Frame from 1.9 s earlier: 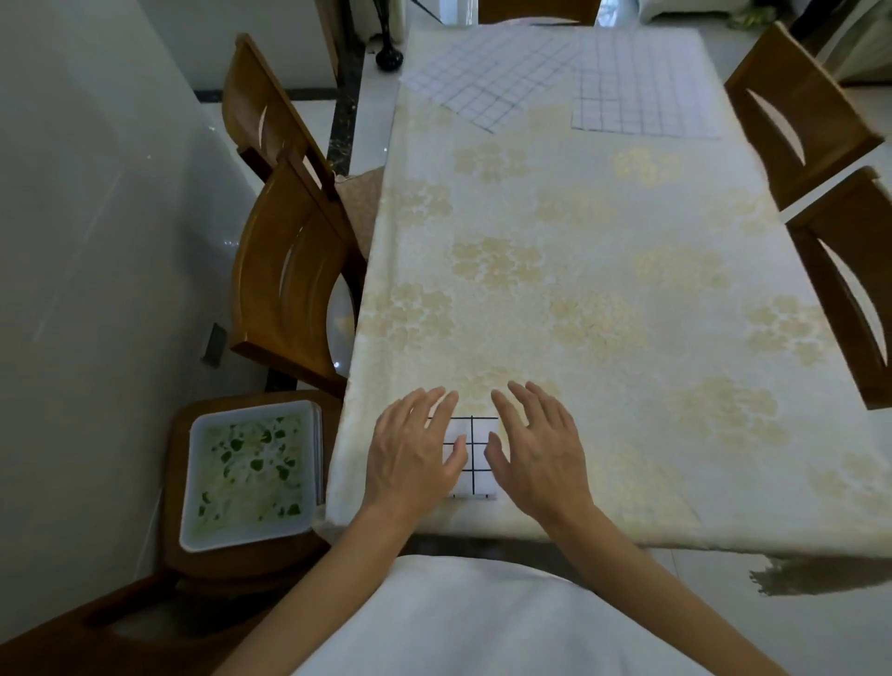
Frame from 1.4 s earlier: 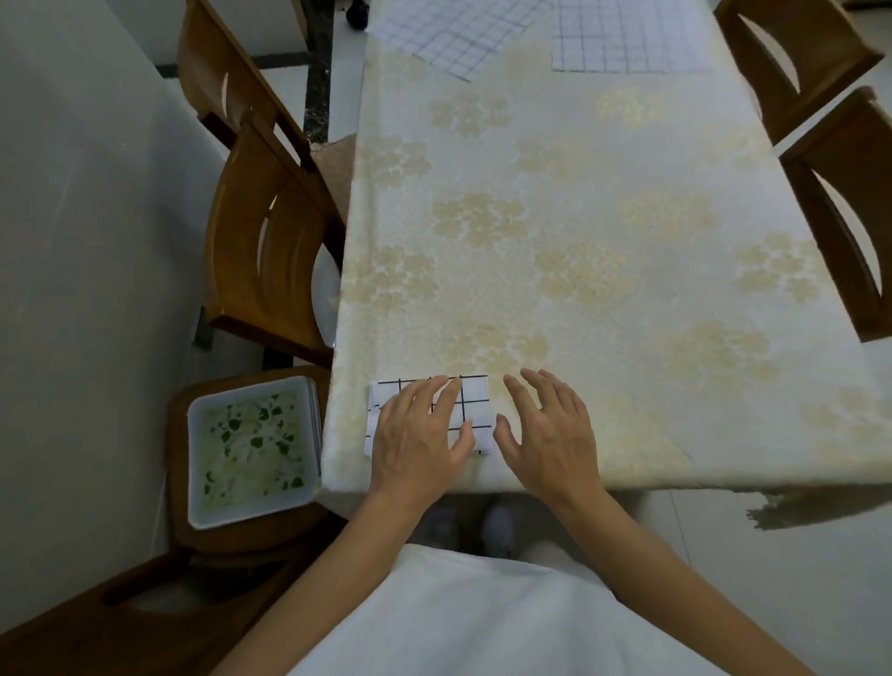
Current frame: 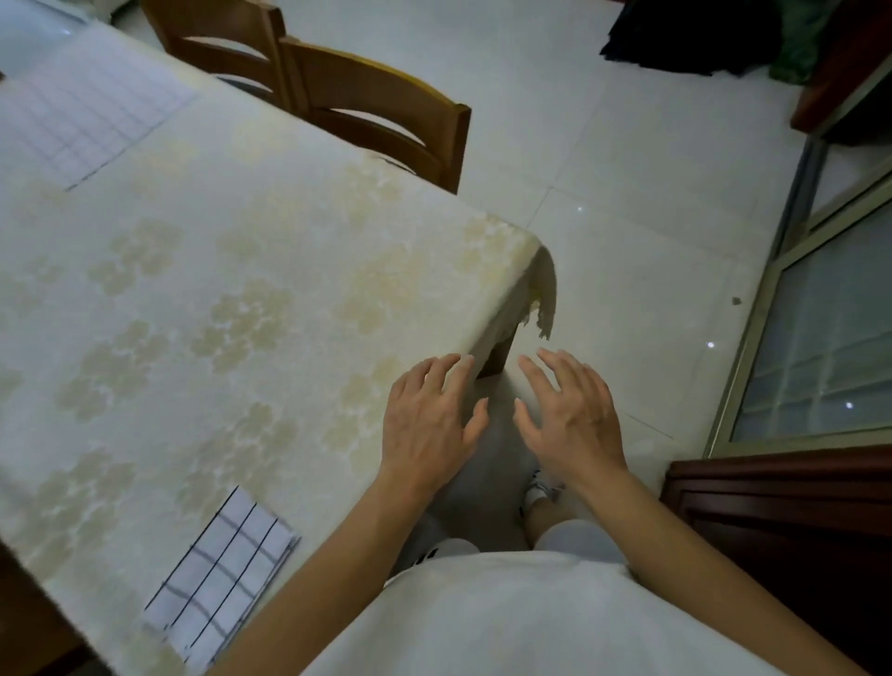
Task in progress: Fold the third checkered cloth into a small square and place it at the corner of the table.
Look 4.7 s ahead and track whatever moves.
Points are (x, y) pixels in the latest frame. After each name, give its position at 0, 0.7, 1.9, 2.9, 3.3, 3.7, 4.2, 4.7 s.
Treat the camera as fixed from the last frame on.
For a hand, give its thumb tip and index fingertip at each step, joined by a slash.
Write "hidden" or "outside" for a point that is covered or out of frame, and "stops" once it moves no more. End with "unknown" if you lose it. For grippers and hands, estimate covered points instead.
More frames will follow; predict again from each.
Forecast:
left hand: (481, 399)/(463, 360) (633, 215)/(605, 198) (543, 45)/(521, 43) outside outside outside outside outside
right hand: (521, 404)/(530, 363) (668, 233)/(670, 203) (573, 52)/(566, 39) outside outside outside outside outside

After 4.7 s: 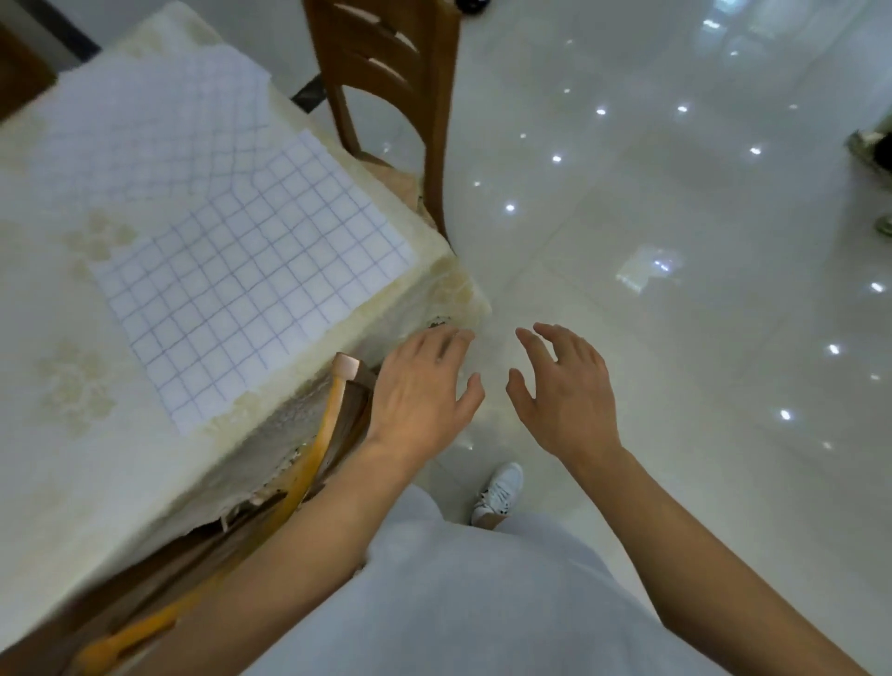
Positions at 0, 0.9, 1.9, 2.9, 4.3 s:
white checkered cloth: (254, 276) (254, 276) (254, 276) (248, 278) (249, 305)
left hand: (472, 374)/(459, 339) (225, 340)/(209, 315) (275, 360)/(276, 340) (252, 431)/(236, 374) (260, 439)/(254, 404)
right hand: (520, 371)/(530, 337) (316, 302)/(305, 275) (322, 331)/(304, 309) (344, 316)/(317, 302) (383, 293)/(356, 290)

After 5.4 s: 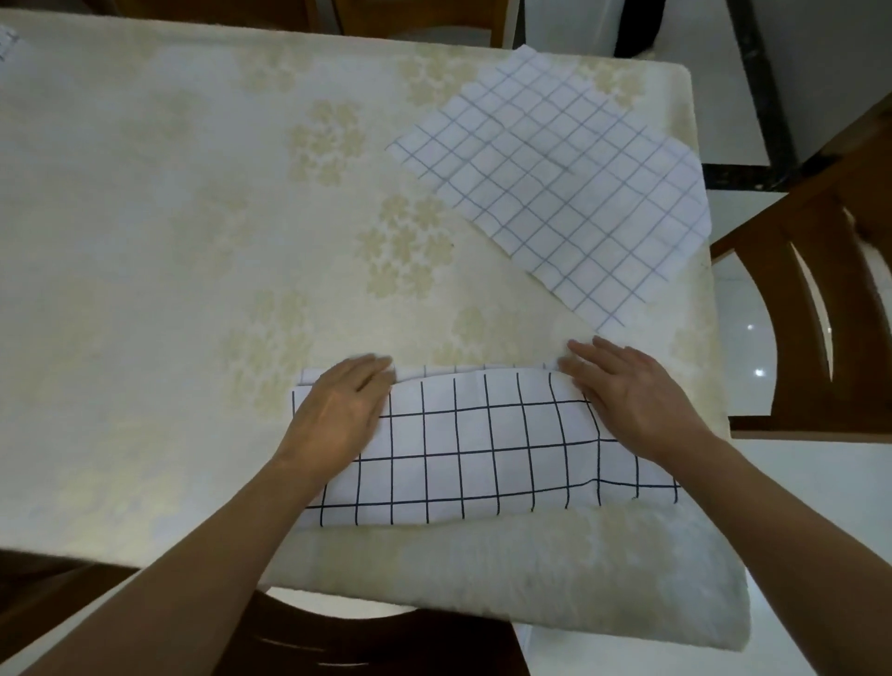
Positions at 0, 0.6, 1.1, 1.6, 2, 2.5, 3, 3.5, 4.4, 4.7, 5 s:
white checkered cloth: (485, 443) (477, 440) (475, 435) (482, 435) (490, 431) (490, 431) (511, 433) (508, 434) (476, 428) (479, 427) (455, 420)
left hand: (374, 397)/(386, 376) (437, 469)/(435, 415) (446, 460)/(442, 407) (450, 445)/(452, 389) (393, 509)/(389, 430) (382, 448)/(377, 386) (400, 388)/(391, 338) (422, 426)/(359, 402) (384, 428)/(321, 410) (350, 454)/(291, 443) (321, 455)/(295, 448)
right hand: (582, 383)/(567, 365) (547, 437)/(554, 388) (569, 472)/(602, 417) (519, 427)/(539, 372) (548, 426)/(578, 371) (556, 430)/(594, 377) (458, 441)/(456, 381) (484, 434)/(473, 369) (450, 447)/(427, 383) (374, 383)/(346, 361) (329, 394)/(295, 392)

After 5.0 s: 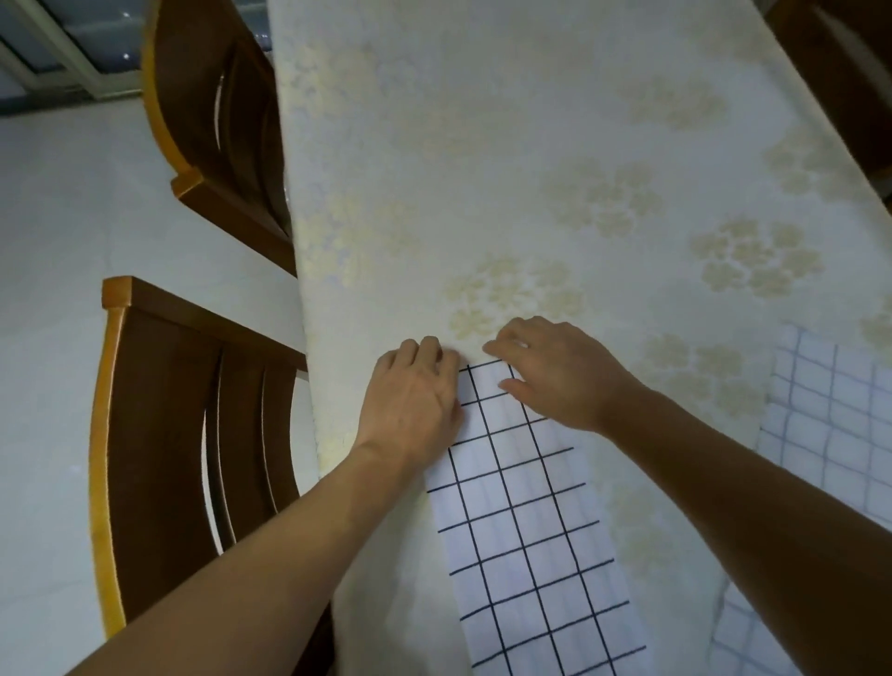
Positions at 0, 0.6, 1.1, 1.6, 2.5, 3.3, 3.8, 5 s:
white checkered cloth: (530, 537) (519, 530) (552, 611) outside outside outside outside outside
left hand: (443, 403)/(440, 373) (463, 386)/(460, 362) (466, 434)/(468, 434) outside outside (591, 675)/(620, 587) (580, 652)/(617, 571) (515, 618)/(518, 592)
right hand: (504, 385)/(492, 350) (479, 384)/(476, 362) (513, 410)/(505, 404) outside outside outside outside (567, 602)/(558, 575)

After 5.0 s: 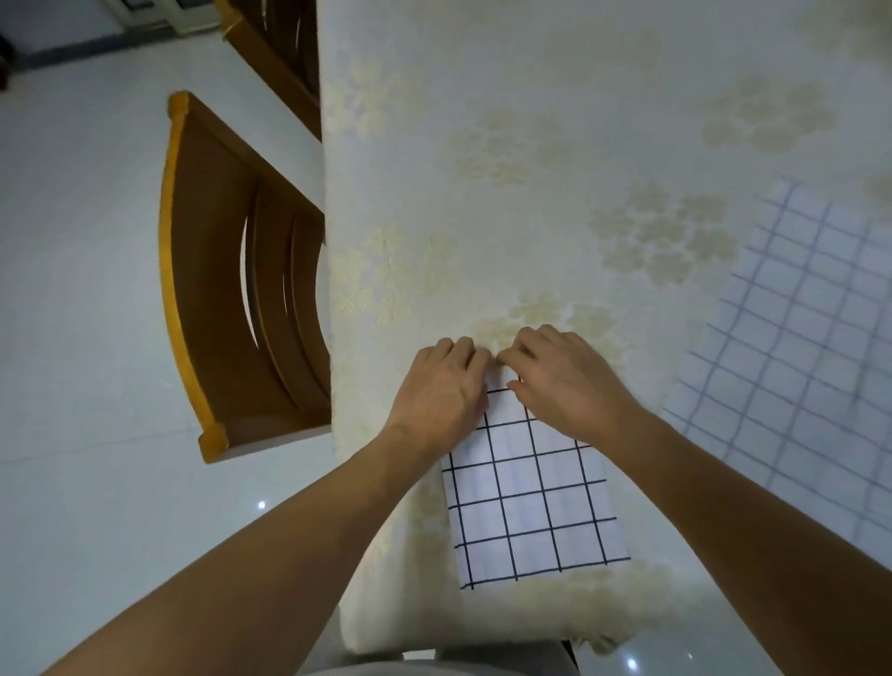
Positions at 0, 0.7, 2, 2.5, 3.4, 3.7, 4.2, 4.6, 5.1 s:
white checkered cloth: (527, 474) (530, 474) (504, 440) (512, 446) (499, 445) (496, 445) (500, 446) (506, 447) (507, 443)
left hand: (471, 388)/(476, 372) (486, 391)/(494, 371) (459, 487)/(496, 464) (480, 446)/(490, 398) (492, 445)/(477, 384) (451, 438)/(431, 380) (416, 439)/(410, 438) (432, 435)/(423, 440) (434, 431)/(432, 443)
right hand: (518, 387)/(512, 365) (506, 379)/(512, 367) (545, 479)/(527, 457) (556, 443)/(545, 420) (503, 438)/(519, 382) (528, 439)/(564, 377) (588, 446)/(599, 437) (570, 430)/(585, 442) (570, 434)/(580, 464)

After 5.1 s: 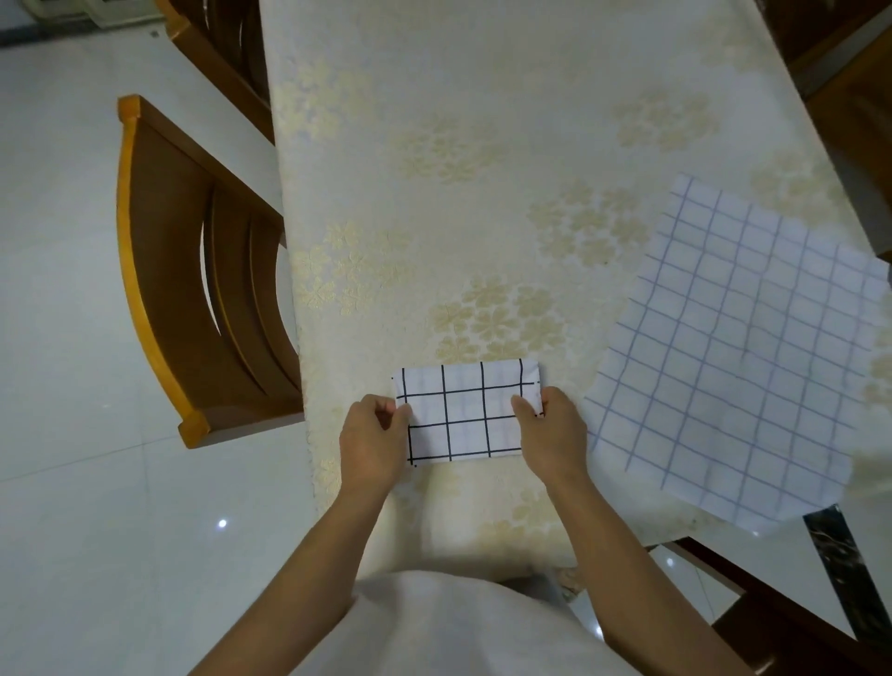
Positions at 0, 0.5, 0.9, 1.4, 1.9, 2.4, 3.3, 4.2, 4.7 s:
white checkered cloth: (467, 411) (442, 402) (390, 447) (282, 520) (114, 619) outside outside outside outside
left hand: (402, 407)/(400, 417) (359, 383)/(379, 385) (307, 403)/(311, 436) (176, 491)/(196, 513) outside/(1, 664) outside outside outside outside
right hand: (520, 399)/(531, 424) (511, 391)/(516, 420) (481, 429)/(478, 478) (383, 485)/(376, 525) (219, 548)/(227, 583) (86, 447)/(96, 480) outside outside outside

